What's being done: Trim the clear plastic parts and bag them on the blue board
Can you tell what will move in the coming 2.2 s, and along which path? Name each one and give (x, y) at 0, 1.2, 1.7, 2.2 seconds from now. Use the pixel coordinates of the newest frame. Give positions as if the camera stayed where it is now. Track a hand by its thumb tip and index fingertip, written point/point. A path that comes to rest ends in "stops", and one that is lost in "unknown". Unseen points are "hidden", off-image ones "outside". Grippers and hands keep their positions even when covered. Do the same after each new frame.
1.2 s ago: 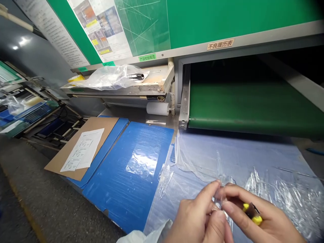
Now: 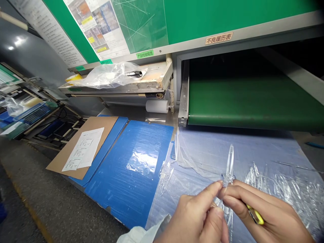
yellow-handled cutters: (254, 215) hidden hidden (243, 216)
long clear plastic part: (228, 177) hidden (230, 188) hidden
left hand: (220, 209)/(227, 183) (175, 189)/(175, 176) (174, 181)/(178, 177) (216, 202)/(210, 203)

